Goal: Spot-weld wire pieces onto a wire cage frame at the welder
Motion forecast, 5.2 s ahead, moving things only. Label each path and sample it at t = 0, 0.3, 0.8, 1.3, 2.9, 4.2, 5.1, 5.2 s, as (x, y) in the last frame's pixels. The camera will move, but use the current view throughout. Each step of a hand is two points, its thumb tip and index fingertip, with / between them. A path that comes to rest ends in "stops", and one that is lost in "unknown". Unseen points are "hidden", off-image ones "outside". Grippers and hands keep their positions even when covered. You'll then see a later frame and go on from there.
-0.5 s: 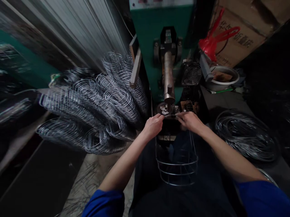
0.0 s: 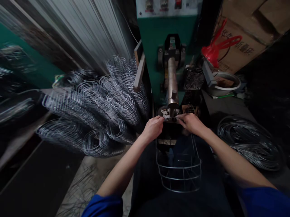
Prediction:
wire cage frame: (179, 158) (178, 157) (178, 157) (176, 163) (163, 135) (161, 124) (160, 123) (159, 122)
left hand: (161, 122)/(164, 123) (161, 121)/(165, 122) (162, 121)/(164, 122) (163, 126)/(165, 125) (164, 149)/(153, 139) (162, 139)/(151, 130) (160, 135)/(150, 127) (159, 133)/(149, 125)
right hand: (178, 120)/(175, 120) (178, 119)/(175, 119) (178, 118)/(175, 119) (180, 127)/(180, 129) (240, 153)/(238, 153) (175, 123)/(170, 123) (176, 119)/(174, 119) (176, 117)/(175, 117)

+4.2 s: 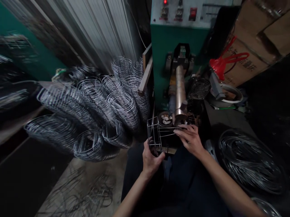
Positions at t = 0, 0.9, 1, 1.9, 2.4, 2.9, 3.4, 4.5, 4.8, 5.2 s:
wire cage frame: (164, 133) (163, 131) (162, 130) (164, 137) (167, 140) (162, 133) (165, 123) (170, 167) (170, 157) (169, 150)
left hand: (163, 150)/(152, 139) (162, 145)/(151, 135) (161, 143)/(150, 132) (162, 153)/(152, 145) (168, 164)/(152, 154) (167, 167)/(148, 159) (169, 152)/(149, 145) (154, 168)/(152, 159) (160, 161)/(160, 155) (161, 154)/(160, 148)
right hand: (179, 134)/(174, 133) (180, 129)/(179, 129) (181, 128)/(179, 127) (248, 209)/outside (222, 173)/(219, 166) (182, 144)/(173, 139) (181, 135)/(172, 131) (189, 158)/(186, 160) (194, 153)/(188, 151) (188, 151)/(182, 151)

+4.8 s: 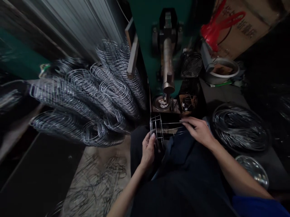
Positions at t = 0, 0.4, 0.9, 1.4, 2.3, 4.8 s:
wire cage frame: (164, 130) (164, 124) (159, 114) (156, 109) (157, 107) hidden
left hand: (156, 134)/(157, 130) (156, 128)/(156, 125) (150, 119)/(151, 118) (147, 115)/(148, 113) (146, 111)/(148, 109) unknown
right hand: (184, 123)/(180, 122) (180, 123)/(175, 123) (177, 114)/(169, 113) (172, 110)/(165, 107) (176, 103)/(174, 105) (212, 118)/(216, 118)

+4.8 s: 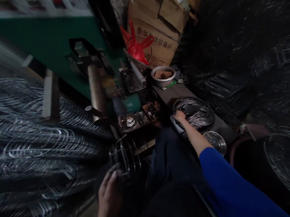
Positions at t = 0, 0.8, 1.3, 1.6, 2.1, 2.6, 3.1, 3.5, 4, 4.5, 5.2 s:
wire cage frame: hidden hidden hidden (120, 152) (120, 143) (119, 134) (119, 130) (120, 128) (119, 127) (119, 126) (122, 128)
thin curved wire piece: hidden (186, 101) (150, 125) (136, 138) (131, 137) (127, 132) (127, 128) (128, 126) (129, 124) (128, 123) hidden
right hand: (174, 115)/(176, 114) (194, 100)/(189, 103) (159, 122)/(162, 126) (144, 130)/(156, 131) (137, 129)/(149, 130) (133, 125)/(145, 125) (132, 121)/(144, 120) (133, 119)/(144, 119) (134, 117)/(144, 117) (133, 117)/(144, 117) (170, 110)/(171, 108)

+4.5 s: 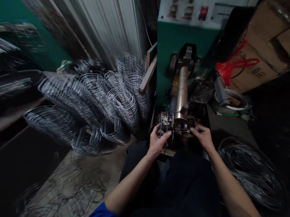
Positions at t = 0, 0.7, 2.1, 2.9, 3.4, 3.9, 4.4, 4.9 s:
wire cage frame: (174, 127) (175, 130) (170, 140) (171, 142) (171, 137) (172, 134) stops
thin curved wire piece: hidden hidden (246, 141) (177, 141) (177, 135) (178, 132) stops
left hand: (171, 132)/(163, 124) (172, 136)/(165, 127) (166, 150)/(159, 136) (164, 154)/(156, 140) (166, 148)/(157, 135) (167, 144)/(159, 132) stops
right hand: (191, 128)/(198, 135) (219, 143)/(221, 142) (253, 131)/(254, 141) (187, 141)/(193, 147) (187, 135)/(193, 141) (187, 132)/(194, 138) (188, 131)/(195, 137) (191, 130)/(197, 136)

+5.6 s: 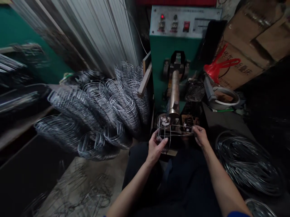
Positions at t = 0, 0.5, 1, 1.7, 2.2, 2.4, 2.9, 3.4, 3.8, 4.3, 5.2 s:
wire cage frame: (173, 131) (166, 166) (166, 158) (167, 140) (166, 133) (167, 132) (169, 130) (169, 130) (170, 129) (172, 129) (170, 126)
left hand: (167, 139)/(160, 130) (144, 167)/(144, 138) (155, 169)/(152, 151) (157, 142)/(153, 134) (159, 135)/(155, 129) (160, 135)/(156, 129) (163, 134)/(158, 128) (165, 134)/(159, 129) (166, 133)/(160, 128) (166, 133)/(161, 128) (164, 128)/(160, 123)
right hand: (192, 127)/(196, 133) (186, 159)/(181, 153) (187, 152)/(183, 150) (189, 139)/(189, 139) (184, 130)/(190, 135) (185, 128)/(190, 134) (184, 125)/(190, 129) (181, 124)/(188, 129) (182, 124)/(190, 128) (186, 123)/(192, 127) (182, 124)/(187, 129)

